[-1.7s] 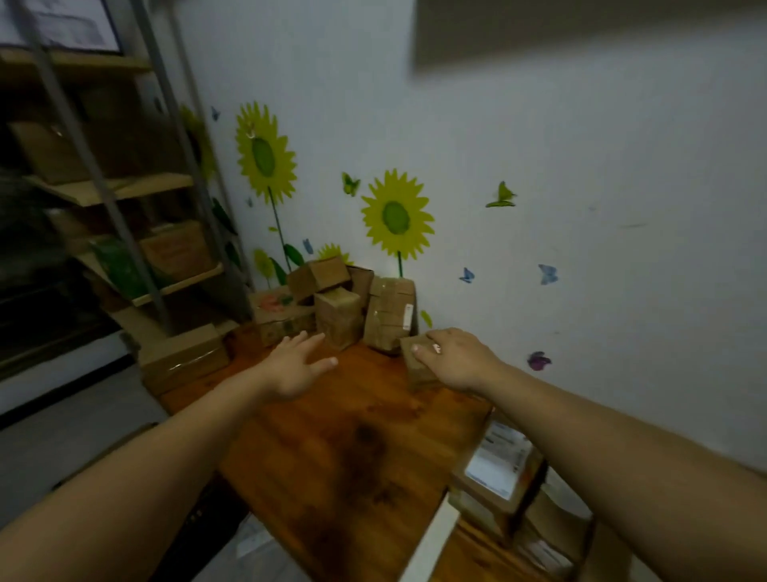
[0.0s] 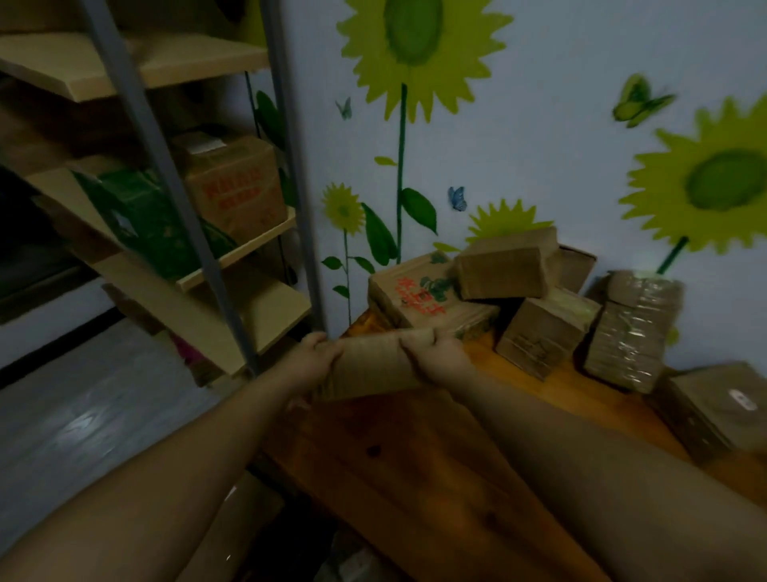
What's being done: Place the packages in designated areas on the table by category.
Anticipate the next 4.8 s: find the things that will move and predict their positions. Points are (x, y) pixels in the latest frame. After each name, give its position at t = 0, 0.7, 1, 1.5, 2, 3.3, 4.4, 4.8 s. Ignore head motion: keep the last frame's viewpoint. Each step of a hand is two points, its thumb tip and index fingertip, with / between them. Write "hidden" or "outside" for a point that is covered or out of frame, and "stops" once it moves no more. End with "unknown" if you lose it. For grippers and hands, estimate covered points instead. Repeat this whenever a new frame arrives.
long cardboard box with barcode label and handwriting: (372, 365) outside hidden hidden hidden hidden hidden hidden
left hand: (337, 335)/(324, 331) (569, 355)/(558, 345) outside outside unknown
right hand: (402, 330)/(422, 331) outside outside unknown

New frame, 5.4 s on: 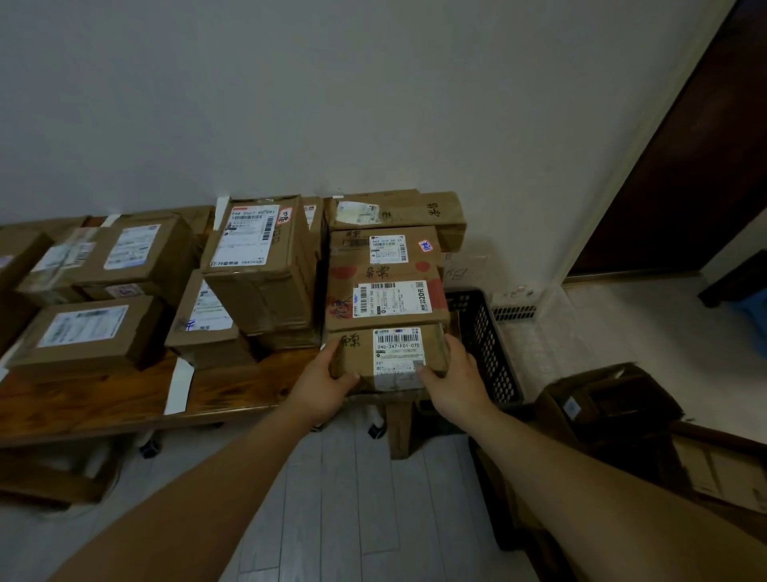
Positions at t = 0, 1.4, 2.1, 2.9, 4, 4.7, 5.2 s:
left hand: (355, 373)/(337, 333) outside outside outside outside outside outside
right hand: (417, 364)/(438, 330) outside outside outside outside outside outside

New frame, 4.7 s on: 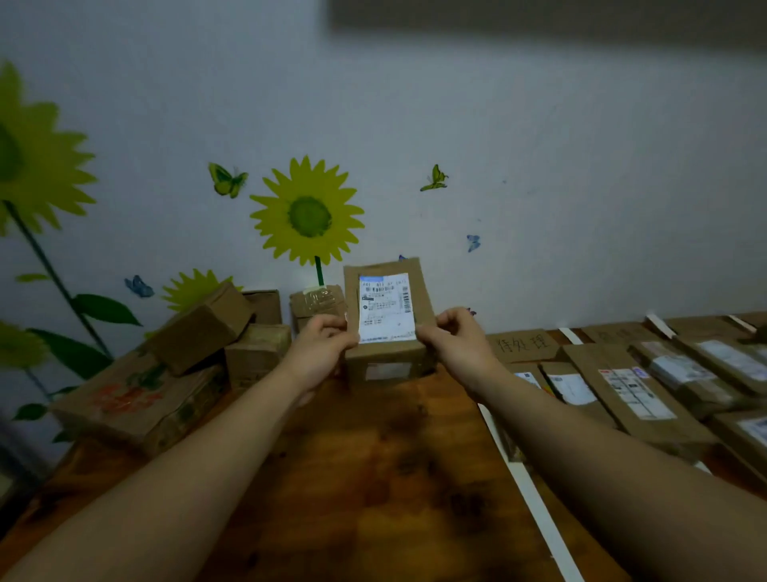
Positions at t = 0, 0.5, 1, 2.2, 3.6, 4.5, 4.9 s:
flat cardboard box with blue-and-white label and red sticker: (387, 318) (468, 271) (639, 386) outside hidden hidden hidden
left hand: (358, 333)/(349, 324) (449, 317)/(439, 276) (625, 406)/(611, 365) outside (685, 414)/(624, 381) (341, 323)/(304, 302) (308, 298)/(288, 283)
right hand: (416, 325)/(430, 322) (506, 318)/(529, 292) (696, 400)/(733, 369) outside (738, 376)/(696, 353) (388, 310)/(387, 296) (337, 307)/(351, 295)

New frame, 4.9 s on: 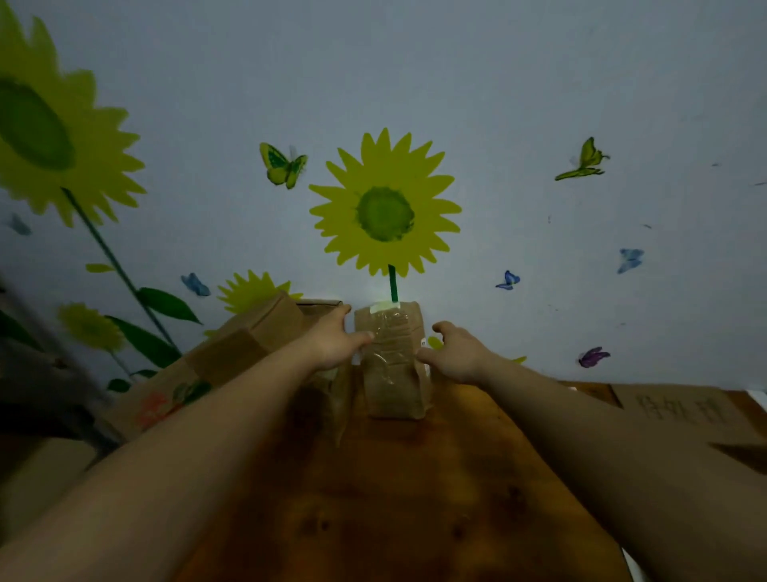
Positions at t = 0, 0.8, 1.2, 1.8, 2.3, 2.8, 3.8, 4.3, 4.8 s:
tape-wrapped brown parcel with yellow-green label: (393, 360) (407, 369) (430, 437) (432, 414) (543, 528) outside outside outside outside
left hand: (373, 333)/(350, 304) (386, 302)/(395, 322) (421, 431)/(414, 448) (401, 479)/(383, 393) (441, 566)/(427, 507) outside outside outside outside
right hand: (411, 347)/(432, 325) (420, 306)/(434, 317) (441, 403)/(435, 413) (487, 405)/(492, 383) (723, 534)/(687, 509) outside outside outside outside

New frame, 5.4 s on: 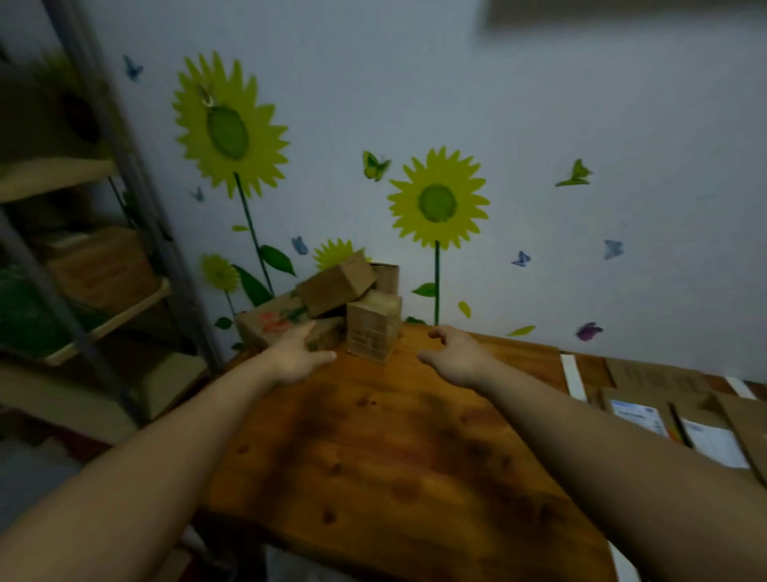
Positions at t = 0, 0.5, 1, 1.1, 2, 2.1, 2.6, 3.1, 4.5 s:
small cardboard box with yellow-cornered label and handwriting: (337, 283) (338, 286) (347, 301) (347, 302) (423, 269) (432, 271) (457, 265) (663, 341) hidden
left hand: (339, 348)/(313, 316) (312, 282)/(298, 266) (309, 275)/(305, 286) (310, 273)/(305, 283) (375, 246)/(369, 254) (388, 258)/(380, 260) (393, 276)/(374, 249) (583, 345)/(587, 322) unknown
right hand: (414, 345)/(429, 327) (359, 273)/(373, 271) (336, 261)/(360, 262) (341, 264)/(351, 266) (437, 254)/(451, 252) (451, 264)/(467, 260) (468, 291)/(496, 254) (732, 414)/outside unknown

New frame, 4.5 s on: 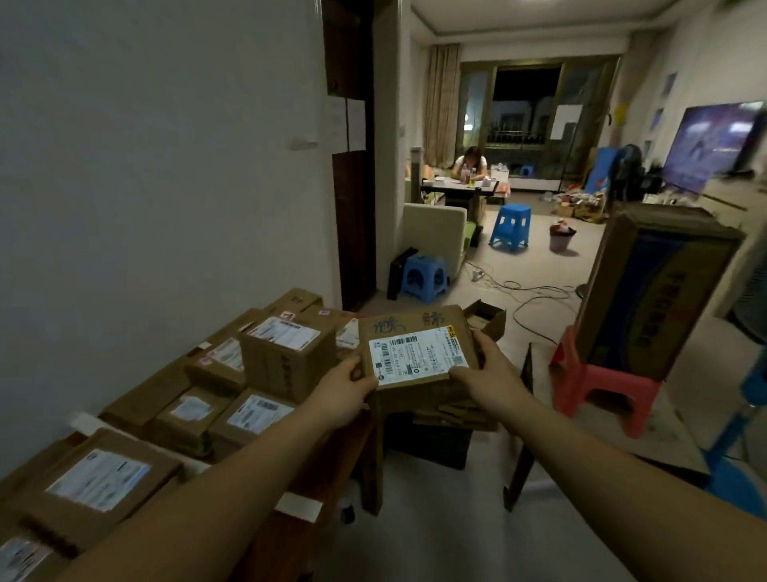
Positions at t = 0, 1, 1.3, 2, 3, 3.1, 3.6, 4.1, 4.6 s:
small cardboard box with yellow-cornered label and handwriting: (418, 356) (363, 282) (328, 282) (306, 291) hidden hidden hidden hidden hidden
left hand: (375, 374)/(377, 353) (354, 296)/(338, 288) (329, 296)/(309, 292) (303, 285)/(282, 282) unknown
right hand: (447, 365)/(464, 327) (374, 276)/(376, 267) (337, 275)/(330, 270) (304, 283)/(293, 279) outside outside unknown

